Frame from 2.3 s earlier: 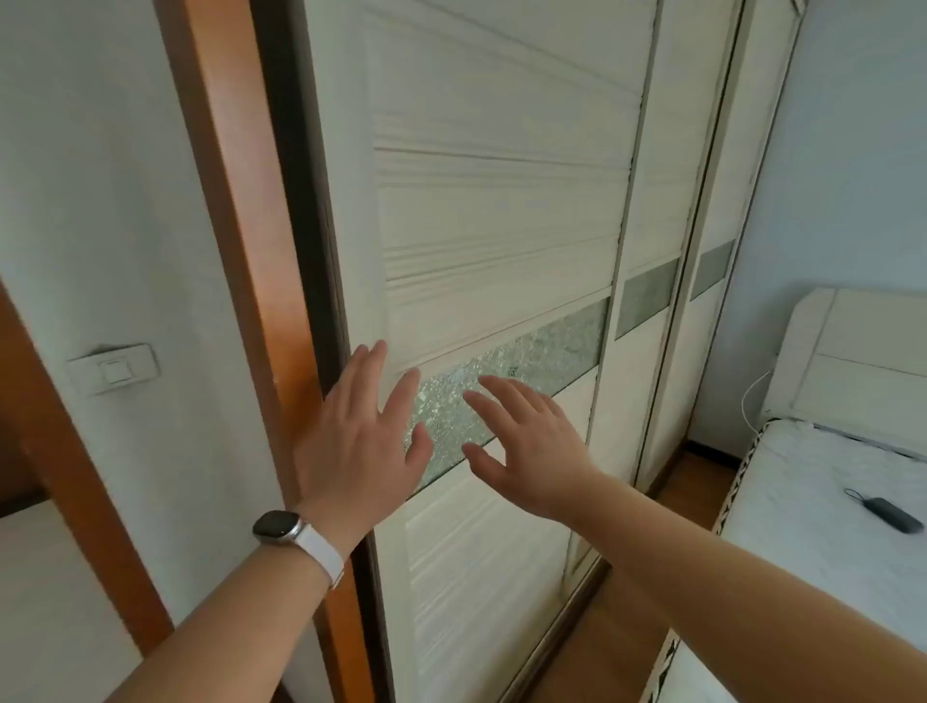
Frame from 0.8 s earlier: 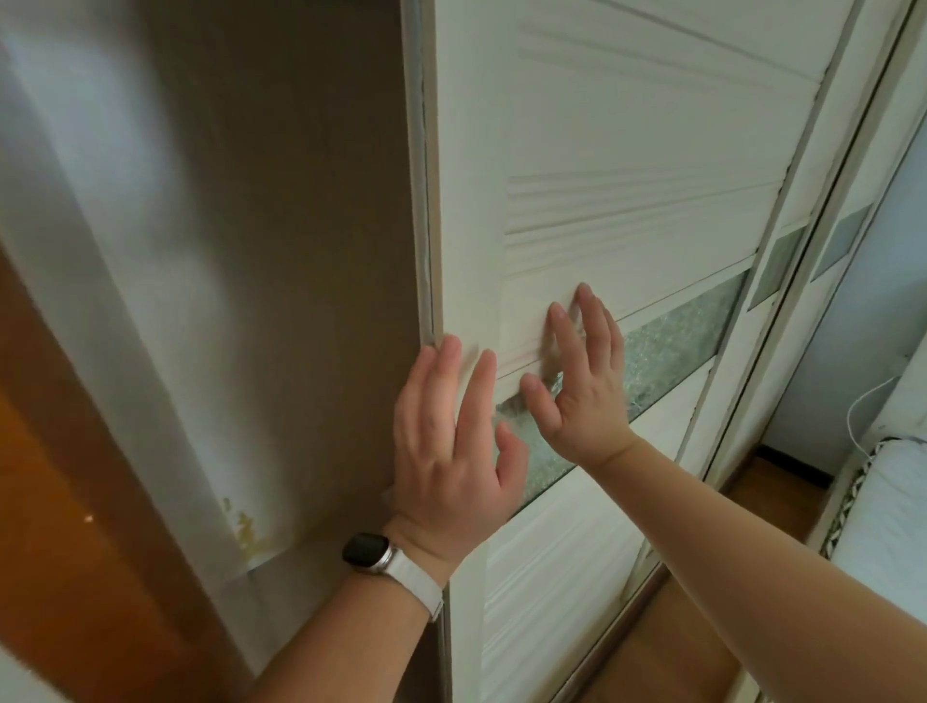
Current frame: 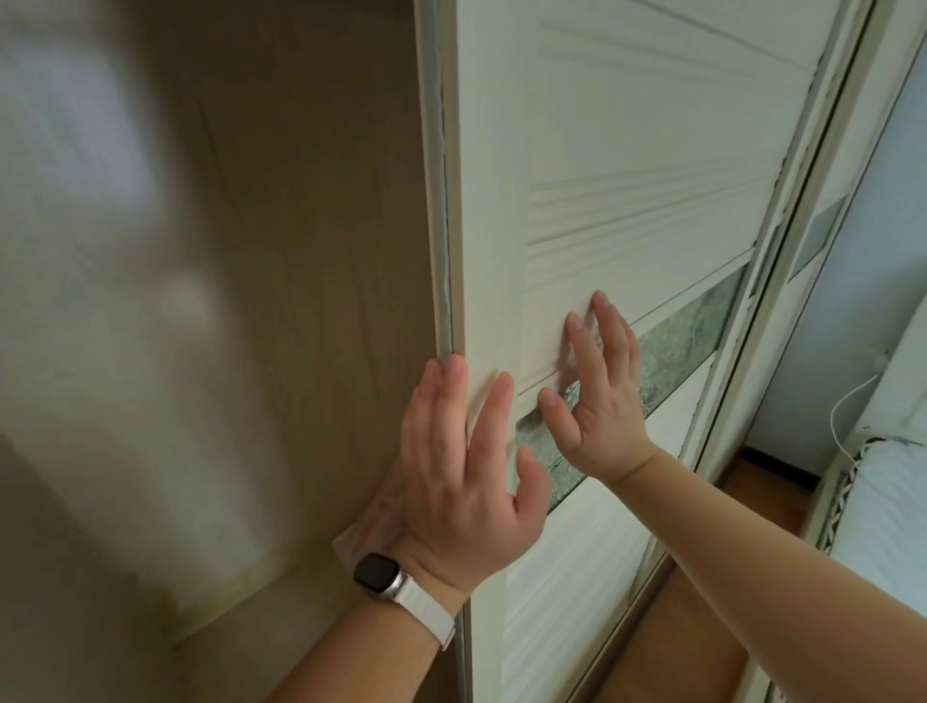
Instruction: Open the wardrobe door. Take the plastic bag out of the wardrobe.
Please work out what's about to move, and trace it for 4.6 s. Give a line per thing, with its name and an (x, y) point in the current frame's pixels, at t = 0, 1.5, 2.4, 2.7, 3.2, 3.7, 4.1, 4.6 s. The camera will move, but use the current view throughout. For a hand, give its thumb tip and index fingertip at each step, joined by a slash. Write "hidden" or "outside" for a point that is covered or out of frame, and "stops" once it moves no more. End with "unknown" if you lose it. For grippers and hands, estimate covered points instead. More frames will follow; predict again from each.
white sliding wardrobe door: (640, 268) (702, 254) (736, 241) (737, 243) (739, 245) (601, 529) stops
left hand: (518, 435)/(498, 367) (614, 374)/(620, 316) (682, 325)/(691, 279) (684, 324)/(694, 278) (672, 336)/(686, 289) (545, 423)/(546, 386) (449, 537)/(448, 502) (428, 588)/(421, 555)
right hand: (544, 371)/(570, 309) (625, 332)/(649, 289) (687, 294)/(706, 258) (690, 293)/(709, 257) (693, 307)/(705, 271) (649, 378)/(653, 348) (542, 489)/(543, 452) (494, 531)/(495, 510)

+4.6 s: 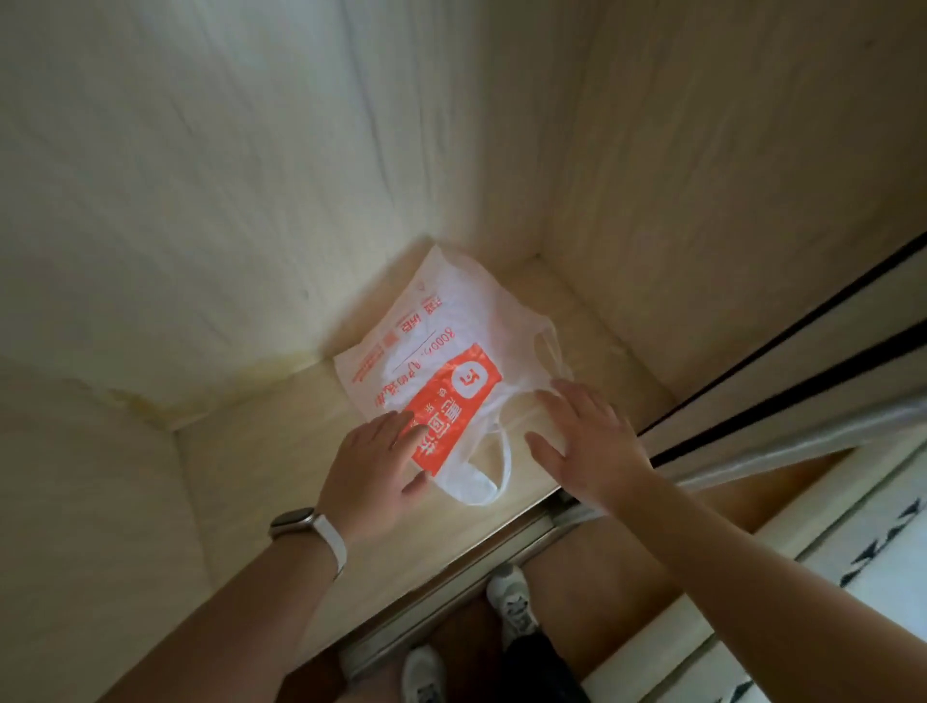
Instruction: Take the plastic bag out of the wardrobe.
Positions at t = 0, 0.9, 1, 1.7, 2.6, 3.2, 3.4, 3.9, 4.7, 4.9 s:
white plastic bag with red print: (446, 362) (449, 357) (450, 355) (492, 336) (474, 365) (373, 371) (322, 372) (222, 394) outside outside
left hand: (424, 480)/(421, 435) (477, 449)/(471, 433) (477, 435)/(474, 431) (536, 398)/(542, 371) (492, 405)/(485, 411) (391, 399)/(394, 394) (344, 411)/(348, 419) (285, 445)/(268, 474) outside outside
right hand: (530, 436)/(539, 397) (520, 435)/(530, 414) (523, 428)/(532, 410) (536, 423)/(549, 406) (516, 421)/(526, 398) (434, 409)/(444, 375) (386, 417)/(402, 375) (282, 496)/(269, 424) (185, 639)/(129, 494) outside

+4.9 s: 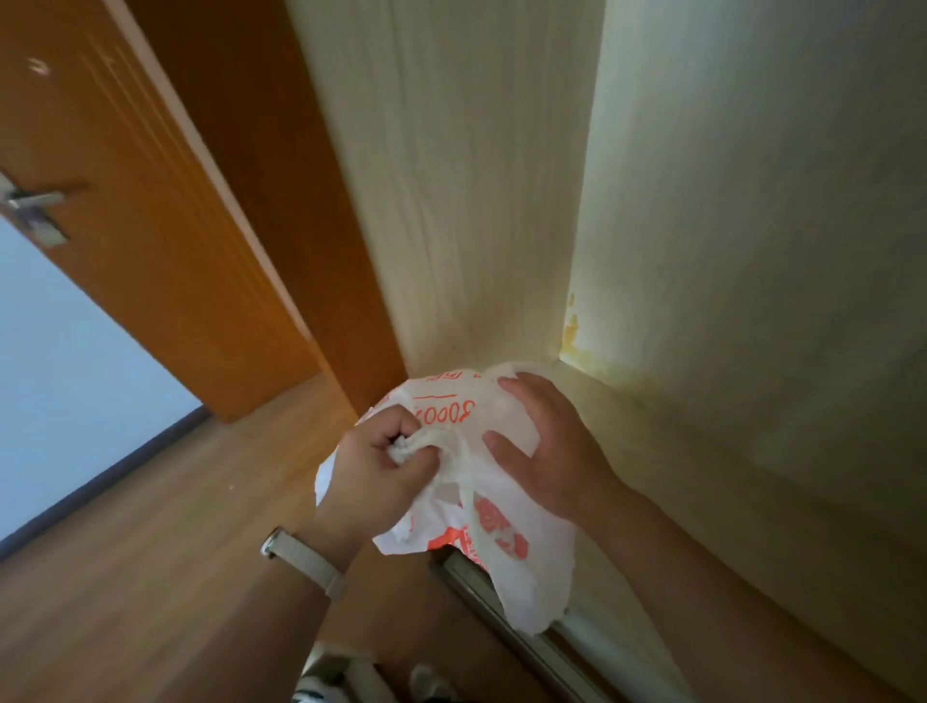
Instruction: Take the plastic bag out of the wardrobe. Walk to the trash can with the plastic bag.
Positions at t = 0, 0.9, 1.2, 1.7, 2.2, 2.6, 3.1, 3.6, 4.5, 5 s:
white plastic bag with red print: (452, 464) (48, 524) outside outside outside outside outside outside outside outside
left hand: (432, 448)/(425, 453) outside outside outside outside outside outside outside outside outside
right hand: (490, 433)/(500, 377) (92, 497)/(95, 444) outside outside outside outside outside outside outside outside

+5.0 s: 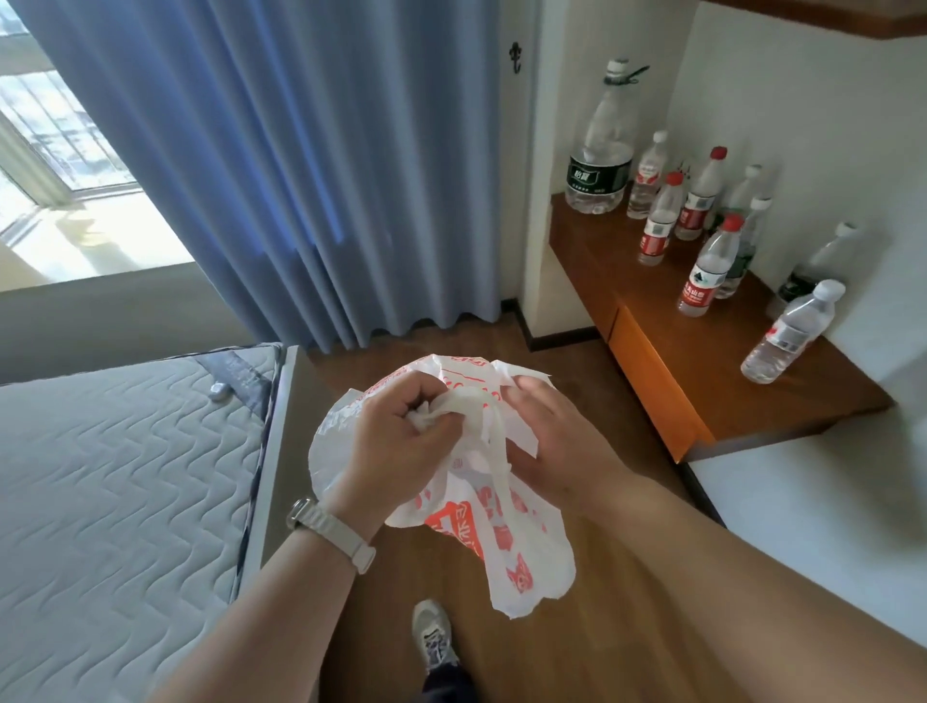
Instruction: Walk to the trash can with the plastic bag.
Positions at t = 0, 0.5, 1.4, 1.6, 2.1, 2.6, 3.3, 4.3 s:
white plastic bag with red print: (463, 464) (325, 325) (331, 194) (334, 185) (292, 178) (214, 149) (177, 145) (31, 184)
left hand: (458, 409)/(457, 405) (310, 278)/(306, 275) (319, 164)/(318, 164) (320, 159)/(318, 155) (274, 150)/(271, 149) (196, 119)/(193, 121) (149, 123)/(148, 121) outside
right hand: (482, 441)/(493, 383) (347, 311)/(360, 270) (340, 185)/(341, 173) (341, 176)/(341, 165) (306, 170)/(302, 158) (231, 145)/(224, 130) (176, 140)/(163, 138) (31, 182)/(8, 176)

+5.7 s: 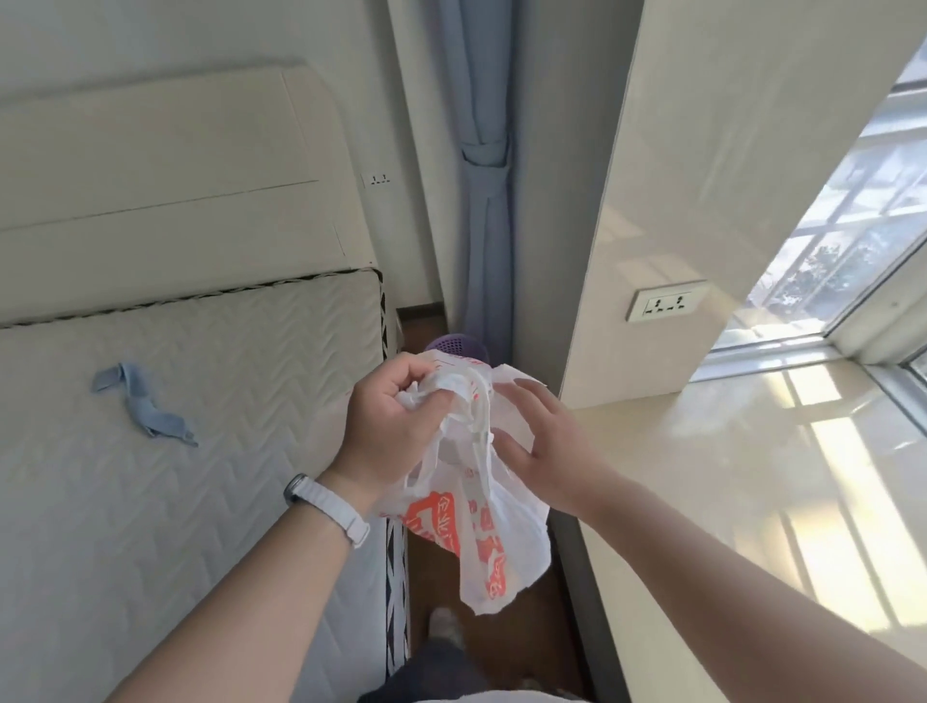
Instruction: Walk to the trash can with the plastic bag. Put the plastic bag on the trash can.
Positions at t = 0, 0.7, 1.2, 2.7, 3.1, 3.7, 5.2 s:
white plastic bag with red print: (453, 464) (391, 274) (408, 287) (445, 358) (441, 362) (452, 370) (456, 374)
left hand: (452, 389)/(447, 385) (386, 236)/(382, 234) (405, 251)/(402, 249) (453, 342)/(448, 334) (448, 348)/(434, 334) (464, 376)/(466, 364) (460, 369)/(462, 368)
right hand: (491, 432)/(491, 385) (420, 263)/(424, 247) (438, 280)/(443, 269) (457, 364)/(462, 352) (465, 363)/(468, 353) (464, 370)/(469, 359) (459, 376)/(466, 364)

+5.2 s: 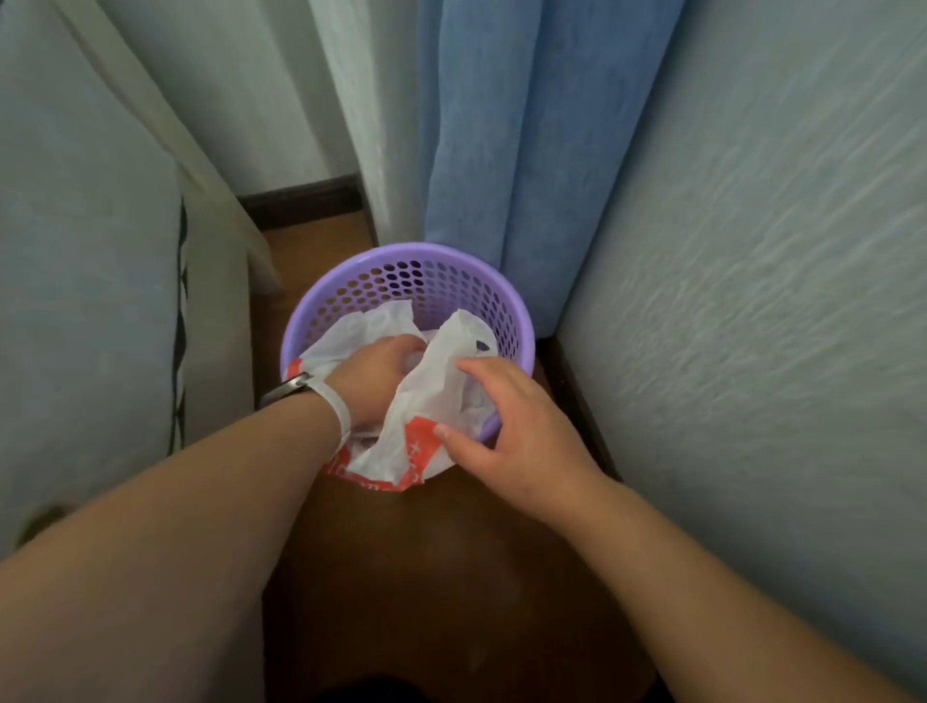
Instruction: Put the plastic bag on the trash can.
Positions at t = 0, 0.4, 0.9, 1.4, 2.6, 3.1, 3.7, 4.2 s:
white plastic bag with red print: (417, 391) (394, 400) (396, 381) (405, 358) (441, 367) (420, 373) (434, 374) (421, 383)
left hand: (426, 364)/(432, 354) (421, 413)/(424, 389) (368, 343)/(362, 350) (319, 312)/(316, 321) (417, 416)/(448, 401) (371, 400)/(373, 376) (412, 397)/(428, 385) (385, 459)/(376, 446)
right hand: (435, 425)/(452, 358) (415, 447)/(407, 399) (477, 412)/(481, 412) (545, 388)/(543, 390) (521, 387)/(536, 395) (554, 389)/(565, 390) (482, 456)/(477, 418) (484, 451)/(471, 435)

